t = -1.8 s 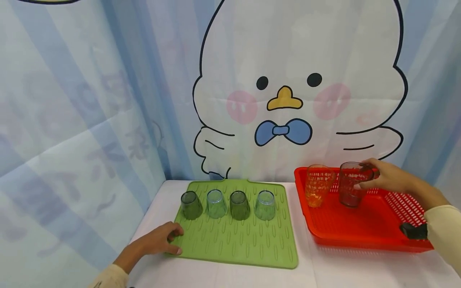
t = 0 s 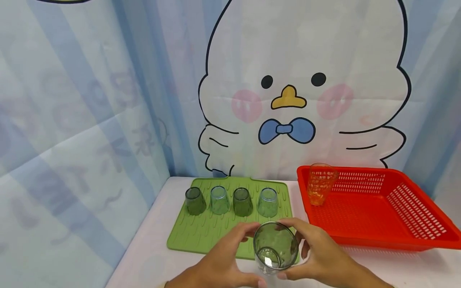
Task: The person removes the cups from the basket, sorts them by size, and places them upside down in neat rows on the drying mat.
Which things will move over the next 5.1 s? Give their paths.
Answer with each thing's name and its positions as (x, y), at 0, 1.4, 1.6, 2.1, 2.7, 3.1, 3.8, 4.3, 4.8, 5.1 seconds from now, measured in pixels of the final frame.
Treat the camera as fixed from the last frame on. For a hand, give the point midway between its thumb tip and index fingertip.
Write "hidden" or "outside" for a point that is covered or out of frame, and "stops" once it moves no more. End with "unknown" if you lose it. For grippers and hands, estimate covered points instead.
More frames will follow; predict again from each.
tall smoky gray glass: (274, 249) (264, 240) (262, 240) (256, 238) (256, 237) (254, 243) (254, 237) (247, 229) (224, 218) (216, 218)
left hand: (264, 247) (261, 235) (260, 234) (247, 222) (239, 235) (235, 242) (194, 230) (188, 233) stops
right hand: (277, 245) (257, 255) (258, 255) (271, 246) (281, 232) (273, 232) (266, 222) (253, 211) (224, 203) (215, 203)

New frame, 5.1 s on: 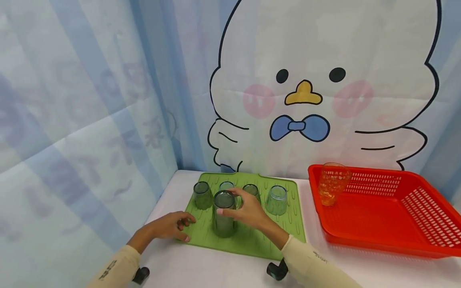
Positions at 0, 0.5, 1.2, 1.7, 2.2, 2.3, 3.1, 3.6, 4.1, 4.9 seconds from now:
tall yellow glass: (332, 185) (332, 185) (332, 185) (332, 185) (332, 185) (332, 185) (333, 185) (333, 185) (337, 183) (342, 183)
left hand: (195, 230) (195, 229) (195, 230) (195, 230) (196, 230) (196, 230) (197, 230) (197, 230) (196, 228) (220, 232)
right hand: (224, 199) (222, 200) (225, 199) (261, 192) (323, 165) (329, 166) (337, 176) (337, 176) (341, 174) (345, 176)

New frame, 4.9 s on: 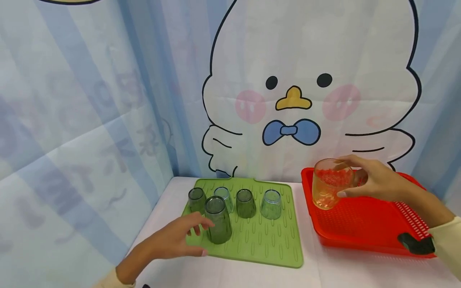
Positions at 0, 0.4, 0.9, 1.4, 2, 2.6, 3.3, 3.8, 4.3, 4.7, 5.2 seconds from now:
tall yellow glass: (331, 184) (316, 198) (287, 228) (274, 239) (271, 241) (273, 240) (273, 241) (272, 240) (281, 235) (275, 236) (274, 231)
left hand: (213, 236) (234, 224) (258, 224) (271, 235) (269, 235) (271, 235) (269, 236) (259, 228) (255, 232) (255, 235) (245, 233)
right hand: (334, 178) (320, 195) (292, 225) (277, 237) (275, 238) (269, 257) (272, 251) (287, 244) (301, 230) (300, 226) (295, 223)

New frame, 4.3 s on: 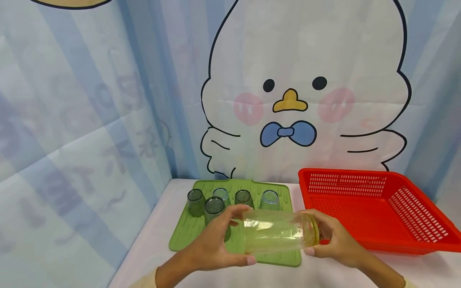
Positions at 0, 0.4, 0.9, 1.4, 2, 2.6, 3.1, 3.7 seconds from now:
tall yellow glass: (279, 232) (274, 233) (273, 229) (276, 223) (270, 220) (261, 220) (254, 222) hidden
left hand: (254, 230) (254, 233) (245, 231) (218, 235) (196, 230) stops
right hand: (299, 228) (298, 224) (292, 221) (289, 211) (277, 206) (262, 207) (255, 209) unknown

